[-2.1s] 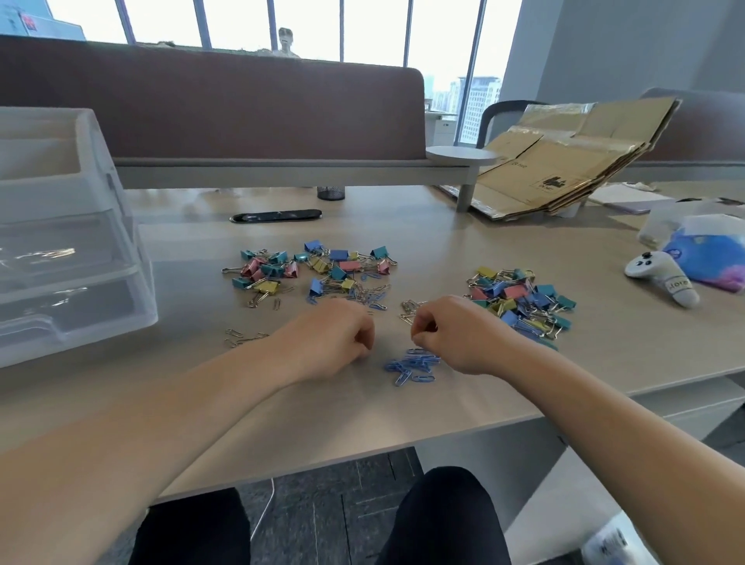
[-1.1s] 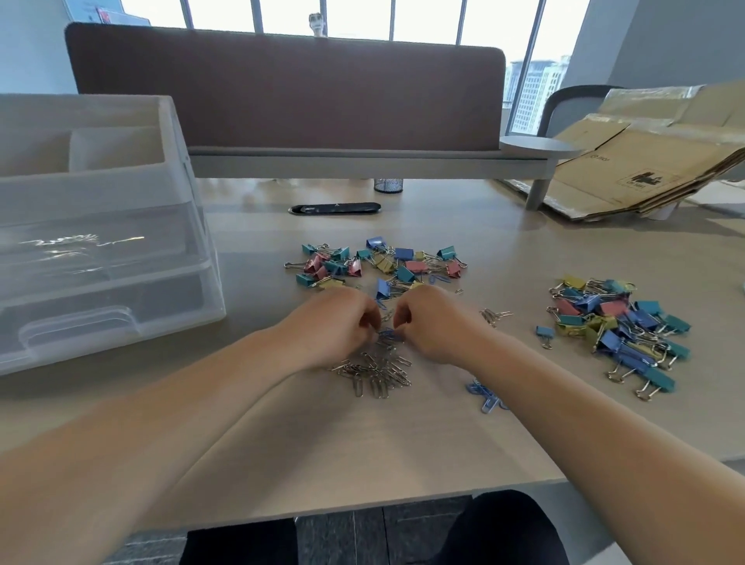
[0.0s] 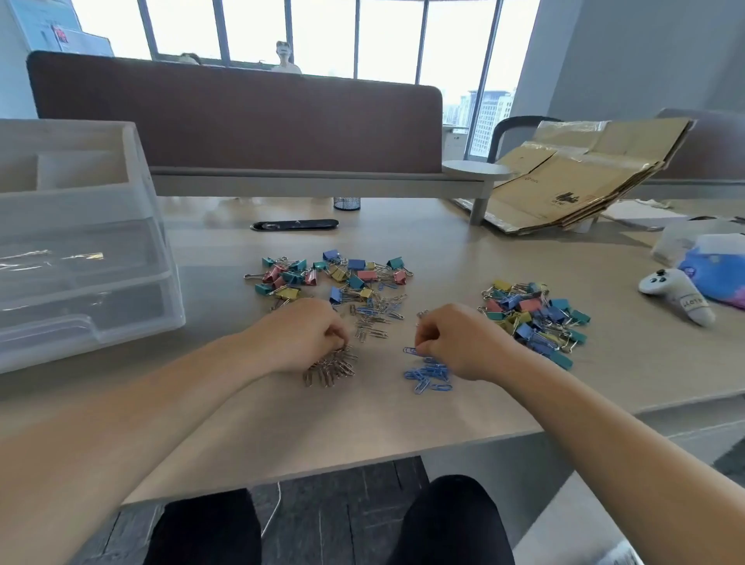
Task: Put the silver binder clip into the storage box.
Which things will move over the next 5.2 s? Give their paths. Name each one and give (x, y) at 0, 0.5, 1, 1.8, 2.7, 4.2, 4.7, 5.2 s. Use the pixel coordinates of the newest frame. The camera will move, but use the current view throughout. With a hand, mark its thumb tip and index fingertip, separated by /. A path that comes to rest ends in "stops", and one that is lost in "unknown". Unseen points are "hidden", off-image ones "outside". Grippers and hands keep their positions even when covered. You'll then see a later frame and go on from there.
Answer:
bunch of silver paper clips: (331, 367) (331, 367) (330, 362) (308, 354) (310, 355) (309, 352) (308, 348) (306, 342)
left hand: (344, 335)/(354, 342) (314, 370)/(296, 322) (302, 362)/(305, 337) (278, 332)/(297, 324) (289, 372)/(284, 325) (284, 370)/(300, 323) (299, 352)/(300, 336) (297, 342)/(295, 340)
right hand: (417, 345)/(417, 352) (387, 331)/(389, 337) (343, 339)/(356, 349) (315, 348)/(318, 325) (338, 325)/(329, 317) (317, 382)/(319, 336) (305, 359)/(311, 343) (309, 338)/(311, 346)

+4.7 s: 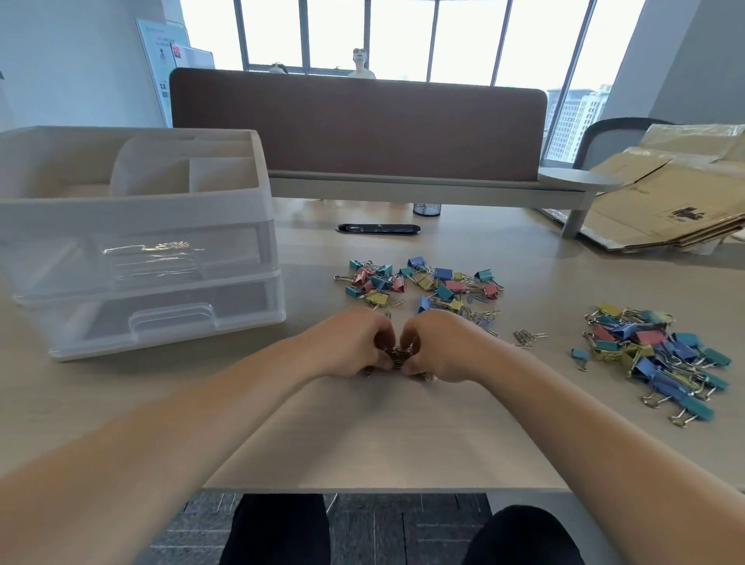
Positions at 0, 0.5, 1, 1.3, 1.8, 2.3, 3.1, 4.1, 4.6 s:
bunch of silver paper clips: (397, 356) (397, 350) (399, 330) (394, 327) (354, 258) (226, 144) hidden hidden hidden
left hand: (394, 361)/(393, 345) (392, 350)/(389, 348) (395, 334)/(396, 336) (387, 336)/(387, 341) (344, 266)/(340, 278) (218, 157)/(220, 165) (232, 144)/(232, 158) (391, 361)/(400, 350) (368, 355)/(383, 334)
right hand: (399, 369)/(403, 352) (404, 348)/(405, 356) (405, 338)/(407, 349) (399, 338)/(405, 349) (358, 267)/(363, 284) (234, 157)/(249, 171) (259, 159)/(259, 166) (407, 353)/(397, 351) (410, 376)/(414, 361)

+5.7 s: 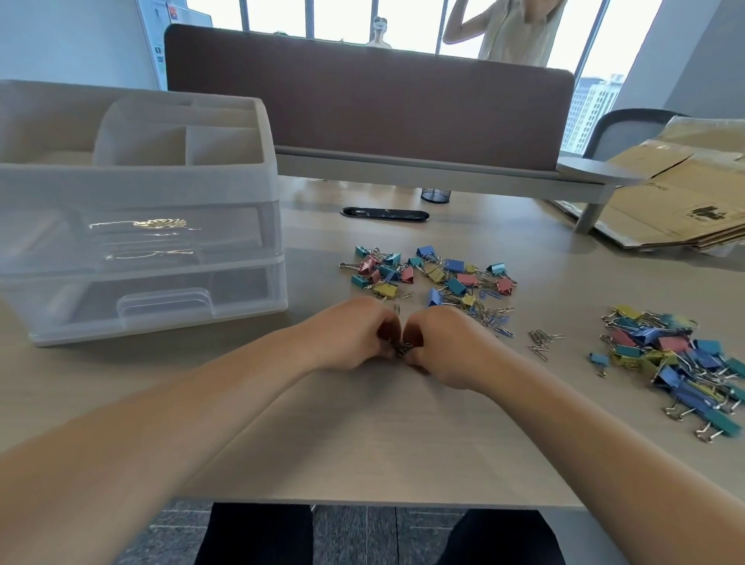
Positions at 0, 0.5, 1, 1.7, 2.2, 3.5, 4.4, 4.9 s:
bunch of silver paper clips: (400, 347) (403, 346) (408, 331) (376, 257) (240, 116) hidden hidden hidden
left hand: (394, 349)/(399, 341) (398, 347)/(397, 344) (403, 334)/(406, 333) (372, 248)/(369, 255) (226, 104)/(226, 112) (369, 287)/(373, 288) (399, 350)/(395, 348) (393, 339)/(393, 337)
right hand: (407, 351)/(409, 348) (418, 345)/(418, 354) (414, 333)/(414, 341) (381, 252)/(382, 260) (242, 107)/(245, 122) (404, 277)/(401, 281) (420, 350)/(415, 349) (421, 336)/(416, 343)

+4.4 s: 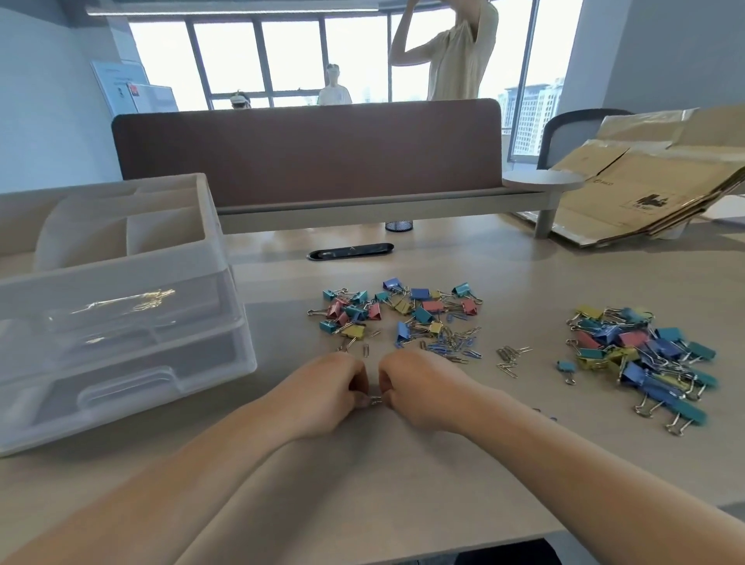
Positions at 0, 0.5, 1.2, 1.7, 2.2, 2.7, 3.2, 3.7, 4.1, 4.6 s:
few silver paper clips: (375, 400) (369, 387) (368, 344) (369, 347) (374, 347) (383, 353) (387, 361) (353, 339) (187, 213) (161, 225)
left hand: (369, 394)/(364, 393) (363, 383)/(363, 380) (366, 346)/(366, 347) (362, 345)/(367, 346) (366, 355)/(369, 353) (373, 353)/(370, 356) (368, 359)/(364, 363) (337, 340)/(330, 346) (168, 201)/(170, 214) (142, 215)/(159, 221)
right hand: (390, 389)/(387, 389) (390, 375)/(386, 383) (387, 326)/(382, 325) (383, 326)/(384, 332) (387, 333)/(384, 340) (398, 337)/(398, 341) (401, 348)/(403, 354) (375, 333)/(378, 337) (217, 219)/(234, 231) (178, 217)/(175, 225)

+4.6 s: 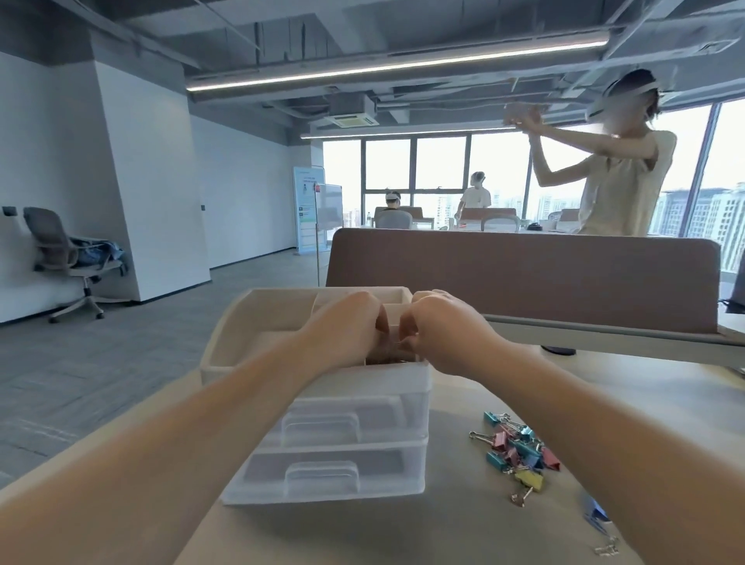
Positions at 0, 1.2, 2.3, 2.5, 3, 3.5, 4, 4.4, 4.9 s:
left hand: (378, 330)/(386, 335) outside outside outside outside outside outside outside outside
right hand: (403, 335)/(398, 341) outside outside outside outside outside outside outside outside

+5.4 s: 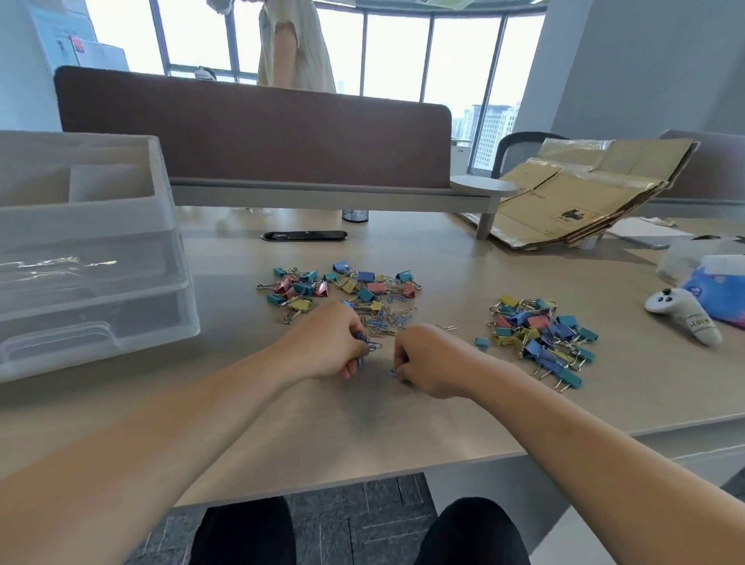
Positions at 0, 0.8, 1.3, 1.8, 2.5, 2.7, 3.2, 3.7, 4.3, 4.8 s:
bunch of blue paper clips: (364, 344) (103, 179) (10, 153) (22, 206) hidden hidden hidden hidden hidden hidden
small cluster of silver paper clips: hidden hidden hidden hidden hidden (436, 335) (436, 335) (436, 335) (427, 339) (394, 353)
left hand: (368, 345)/(362, 355) (87, 180)/(87, 189) outside/(2, 169) outside (77, 157)/(90, 176) (226, 210)/(226, 227) (382, 300)/(384, 306) (412, 326)/(416, 325) (389, 321)/(393, 318) (361, 330)/(355, 344)
right hand: (401, 366)/(402, 370) (131, 186)/(143, 195) (27, 168)/(31, 163) (28, 180)/(26, 176) (133, 170)/(112, 177) (257, 212)/(240, 221) (433, 298)/(421, 302) (467, 323)/(452, 324) (451, 327)/(438, 336) (404, 344)/(391, 347)

